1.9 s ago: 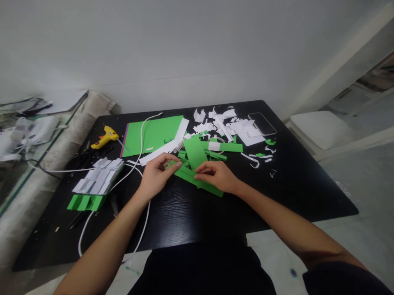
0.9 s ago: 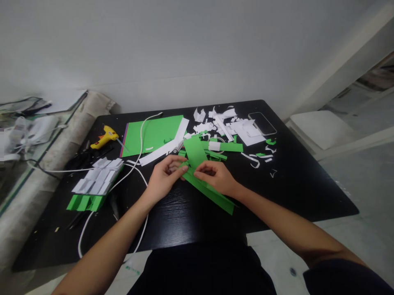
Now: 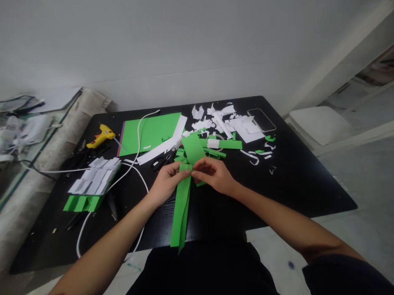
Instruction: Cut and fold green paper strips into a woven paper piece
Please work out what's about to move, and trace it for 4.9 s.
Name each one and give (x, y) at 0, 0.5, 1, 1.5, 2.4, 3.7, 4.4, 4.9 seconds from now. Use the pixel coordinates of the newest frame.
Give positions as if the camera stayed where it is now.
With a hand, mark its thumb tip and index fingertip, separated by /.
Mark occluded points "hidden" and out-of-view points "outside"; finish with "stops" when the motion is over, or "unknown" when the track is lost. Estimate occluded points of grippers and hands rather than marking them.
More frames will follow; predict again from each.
long creased green paper strip: (182, 203) (176, 204) (174, 205) (175, 207) (173, 207) (174, 208) (185, 183) (183, 187)
left hand: (193, 171)/(192, 175) (195, 172)/(192, 177) (195, 175)/(191, 179) (194, 179)/(191, 182) (193, 177)/(189, 179) (196, 176)/(186, 184) (191, 178)/(184, 183) (196, 175)/(192, 182)
right hand: (190, 176)/(193, 171) (192, 173)/(194, 170) (194, 176)/(194, 173) (193, 179)/(193, 176) (193, 179)/(193, 170) (192, 176)/(197, 178) (203, 154)/(206, 160) (193, 171)/(197, 174)

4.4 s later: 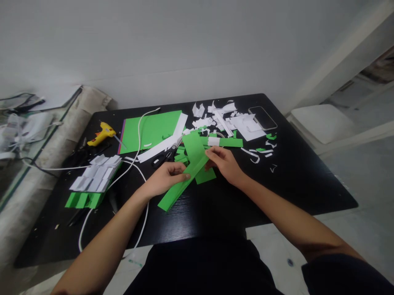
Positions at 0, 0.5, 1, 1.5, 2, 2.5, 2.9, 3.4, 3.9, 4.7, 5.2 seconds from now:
long creased green paper strip: (185, 180) (184, 184) (183, 187) (182, 191) (185, 186) (183, 190) (180, 193) (181, 191) (178, 193) (186, 180) (189, 153)
left hand: (191, 176)/(184, 180) (196, 173)/(193, 180) (196, 175)/(191, 181) (196, 176)/(190, 182) (196, 175)/(191, 178) (196, 176)/(189, 180) (196, 174)/(187, 180) (197, 174)/(188, 180) (195, 175)/(188, 180) (194, 176)/(188, 180) (178, 162)/(174, 161)
right hand: (203, 151)/(206, 158) (193, 168)/(197, 171) (192, 169)/(197, 173) (192, 170)/(196, 173) (191, 172)/(195, 173) (193, 167)/(199, 169) (191, 171)/(198, 174) (191, 173)/(200, 175) (194, 168)/(200, 169) (200, 157)/(206, 162) (211, 145)/(218, 151)

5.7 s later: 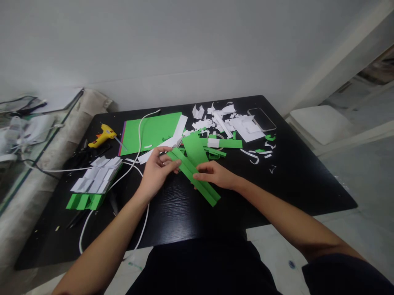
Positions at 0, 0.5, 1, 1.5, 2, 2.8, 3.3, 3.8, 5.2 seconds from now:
long creased green paper strip: (193, 175) (200, 181) (205, 186) (206, 188) (207, 190) (213, 196) (216, 194) (216, 196) (213, 194)
left hand: (182, 161)/(171, 150) (185, 163)/(181, 157) (189, 168)/(186, 160) (189, 168)/(186, 161) (191, 169)/(188, 163) (194, 173)/(193, 167) (195, 175)/(196, 170) (194, 175)/(196, 171) (189, 171)/(188, 176)
right hand: (192, 177)/(194, 181) (189, 182)/(193, 185) (190, 172)/(191, 178) (189, 175)/(192, 178) (190, 174)/(196, 177) (191, 171)/(194, 171) (192, 173)/(195, 175) stops

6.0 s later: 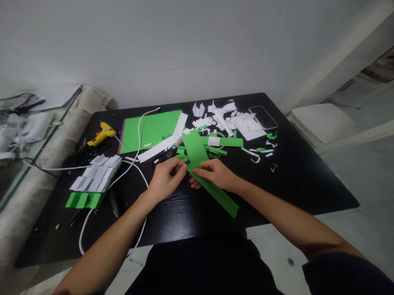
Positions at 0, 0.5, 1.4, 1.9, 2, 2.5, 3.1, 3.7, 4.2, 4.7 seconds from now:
long creased green paper strip: (210, 186) (207, 186) (201, 179) (203, 179) (202, 178) (204, 179) (203, 179) (201, 178) (199, 179) (196, 175)
left hand: (186, 166)/(184, 171) (188, 165)/(186, 172) (191, 166)/(185, 173) (190, 167)/(185, 172) (191, 168)/(186, 173) (192, 171)/(190, 175) (191, 172)/(188, 175) (190, 171)/(186, 174) (191, 169)/(184, 172) (197, 173)/(191, 178)
right hand: (191, 171)/(192, 177) (189, 175)/(191, 181) (189, 174)/(190, 180) (190, 174)/(191, 183) (190, 175)/(193, 184) (191, 178)/(195, 187) (192, 180)/(192, 189) (193, 182)/(193, 191) (192, 181)/(192, 189) (190, 180)/(192, 187)

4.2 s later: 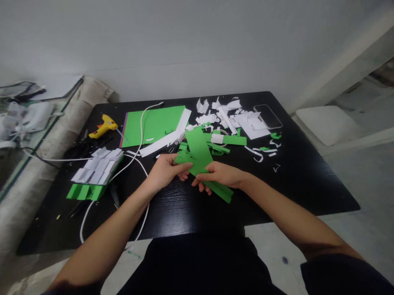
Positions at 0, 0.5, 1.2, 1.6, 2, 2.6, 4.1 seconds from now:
long creased green paper strip: (201, 175) (199, 171) (194, 167) (181, 157) (189, 165) (192, 173) (202, 178)
left hand: (194, 165)/(187, 168) (200, 169)/(193, 174) (196, 167)/(191, 176) (183, 157)/(179, 165) (191, 164)/(185, 173) (182, 156)/(174, 163) (181, 157)/(179, 161)

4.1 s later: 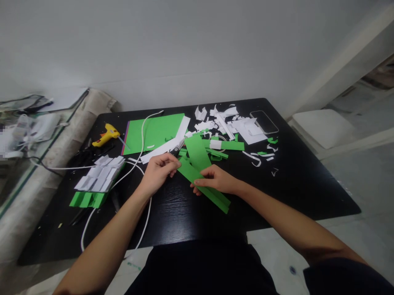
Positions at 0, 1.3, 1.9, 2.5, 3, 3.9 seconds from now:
long creased green paper strip: (202, 184) (182, 146) (183, 154) (183, 147) (186, 150) (190, 151)
left hand: (181, 164)/(179, 167) (158, 143)/(152, 144) (170, 157)/(165, 152) (161, 151)/(159, 147) (164, 154)/(164, 150) (177, 159)/(174, 153)
right hand: (192, 184)/(191, 187) (209, 148)/(212, 155) (206, 157)/(207, 150) (209, 154)/(208, 140) (206, 157)/(207, 147) (207, 156)/(206, 148)

